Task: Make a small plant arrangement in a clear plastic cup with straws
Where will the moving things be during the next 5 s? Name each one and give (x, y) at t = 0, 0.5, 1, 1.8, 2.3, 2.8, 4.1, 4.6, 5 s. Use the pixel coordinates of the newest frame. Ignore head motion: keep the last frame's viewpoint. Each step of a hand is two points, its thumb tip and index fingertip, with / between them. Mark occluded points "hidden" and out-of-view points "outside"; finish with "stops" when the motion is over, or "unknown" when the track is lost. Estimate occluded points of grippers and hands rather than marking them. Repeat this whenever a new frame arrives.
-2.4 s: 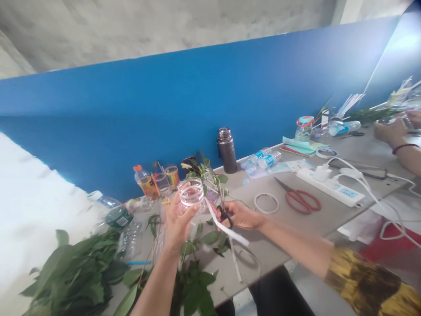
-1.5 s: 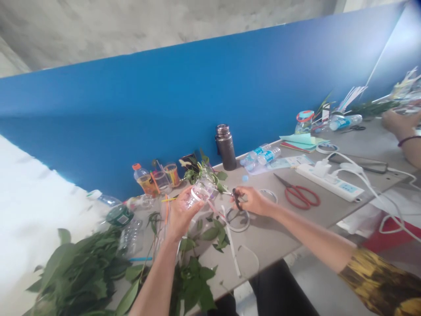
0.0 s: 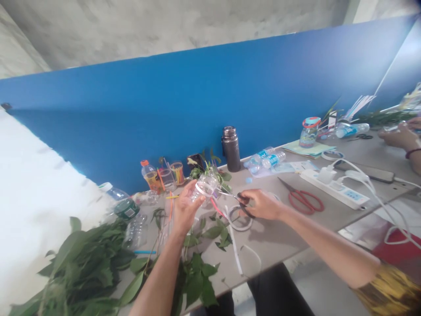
clear ribbed plastic cup: (205, 188) (205, 188) (203, 189) (188, 183) (212, 203) (210, 204) (206, 196) (205, 196) (205, 193)
small black scissors: (241, 202) (241, 193) (230, 189) (232, 191) (239, 199) (256, 182) (259, 187) stops
left hand: (204, 194)/(197, 182) (206, 195)/(197, 184) (206, 195)/(196, 184) (182, 187)/(188, 183) (204, 201)/(215, 199) (202, 204)/(213, 197) (194, 193)/(211, 193) (196, 191)/(210, 193) (196, 188)/(206, 192)
right hand: (239, 209)/(244, 206) (249, 200)/(261, 192) (229, 199)/(242, 189) (234, 201)/(241, 200) (237, 196)/(236, 212) (260, 187)/(263, 187) (218, 196)/(219, 195) (220, 198)/(222, 199) (216, 209)/(219, 211)

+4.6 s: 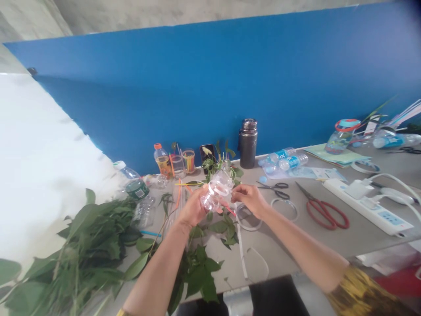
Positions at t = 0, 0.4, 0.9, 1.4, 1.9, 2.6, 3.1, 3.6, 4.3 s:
clear ribbed plastic cup: (217, 190) (216, 186) (220, 188) (221, 190) (222, 187) (222, 183) (221, 183) (223, 184) (225, 186)
left hand: (208, 184)/(221, 188) (207, 180)/(217, 185) (213, 182)/(219, 187) (214, 185)/(220, 188) (227, 201)/(227, 187) (223, 194)/(219, 182) (221, 195)/(215, 182) (220, 195)/(218, 180) (217, 191)/(218, 183)
right hand: (231, 194)/(233, 196) (226, 205)/(229, 208) (225, 205)/(230, 209) (223, 204)/(230, 209) (225, 200)/(232, 206) (225, 197)/(230, 205) (224, 201)/(227, 201) (224, 203)/(226, 203) (224, 203)/(227, 205)

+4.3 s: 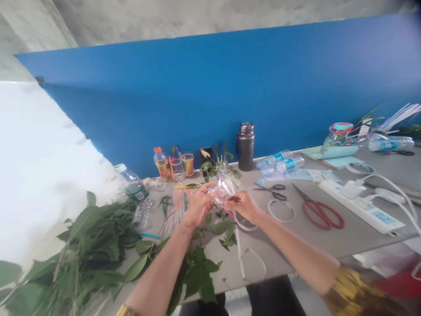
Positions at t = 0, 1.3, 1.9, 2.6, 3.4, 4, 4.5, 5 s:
thin white tape roll: (246, 219) (246, 219) (243, 220) (238, 220) (235, 217) (228, 216) stops
left hand: (216, 193)/(217, 184) (223, 199)/(219, 185) (220, 194)/(220, 186) (215, 191)/(214, 185) (213, 188)/(215, 188) (210, 186)/(221, 190) (212, 188)/(218, 186) (216, 190)/(218, 186)
right hand: (222, 204)/(225, 206) (222, 202)/(224, 193) (224, 199)/(223, 194) (223, 206)/(225, 209) (223, 203)/(225, 205) (223, 203)/(225, 189) (225, 200)/(224, 192) unknown

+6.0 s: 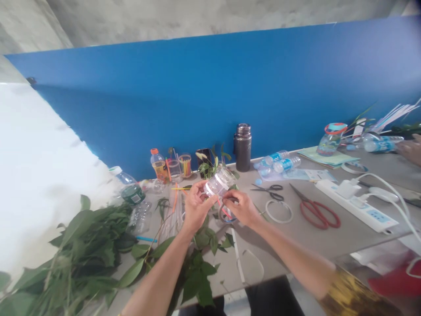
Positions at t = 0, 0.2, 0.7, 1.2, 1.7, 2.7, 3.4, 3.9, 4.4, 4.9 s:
clear ribbed plastic cup: (219, 183) (218, 183) (219, 184) (220, 185) (222, 185) (218, 185) (220, 194) (222, 195) (223, 197) (225, 192)
thin white tape roll: (228, 212) (229, 211) (231, 212) (230, 211) (227, 212) (235, 213) (242, 216) (240, 221) stops
left hand: (217, 195)/(209, 184) (214, 193)/(210, 185) (211, 191)/(211, 187) (210, 190)/(214, 187) (215, 193)/(218, 185) (220, 200)/(214, 187) (221, 205)/(215, 190) (223, 205)/(217, 190) (225, 206)/(218, 189) (225, 204)/(219, 186)
right hand: (224, 201)/(223, 202) (226, 200)/(224, 202) (224, 199)/(225, 206) (226, 200)/(226, 203) (226, 200)/(227, 205) (231, 201)/(230, 202) (234, 209)/(231, 210) (237, 212)/(232, 212) (270, 187)/(272, 188) (277, 185)/(274, 186)

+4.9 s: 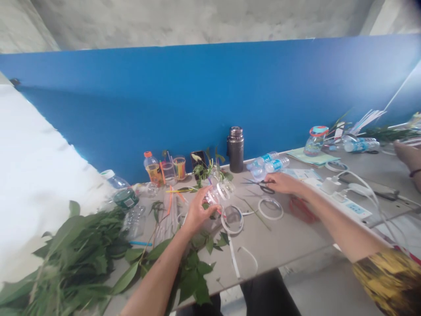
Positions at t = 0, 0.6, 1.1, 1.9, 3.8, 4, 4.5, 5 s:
clear ribbed plastic cup: (219, 193) (217, 190) (216, 192) (218, 193) (216, 191) (218, 189) (212, 186) (205, 180)
small black scissors: (262, 185) (251, 204) (245, 207) (240, 202) (237, 221) (243, 209) (258, 191) (261, 192)
thin white tape roll: (232, 219) (229, 218) (229, 218) (227, 216) (218, 237) (217, 238) (214, 238) (214, 242)
left hand: (219, 205)/(214, 187) (214, 200)/(210, 185) (214, 201)/(211, 186) (216, 203)/(212, 185) (207, 194)/(218, 205) (208, 194)/(219, 201) (203, 191)/(210, 194) (197, 186)/(205, 186)
right hand: (269, 184)/(265, 185) (255, 202)/(254, 205) (258, 214)/(254, 214) (248, 206)/(255, 204) (239, 228)/(233, 219) (239, 217)/(239, 208) (264, 194)/(266, 196) (248, 184)/(248, 186)

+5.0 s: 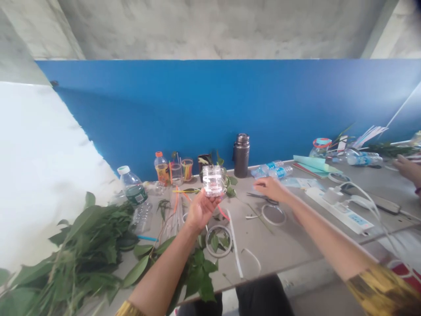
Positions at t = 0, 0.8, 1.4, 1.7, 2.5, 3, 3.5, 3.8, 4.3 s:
right hand: (253, 189)/(252, 191) (214, 192)/(211, 188) (216, 193)/(214, 187) (219, 190)/(214, 184) (215, 194)/(220, 185) (214, 196)/(221, 187) stops

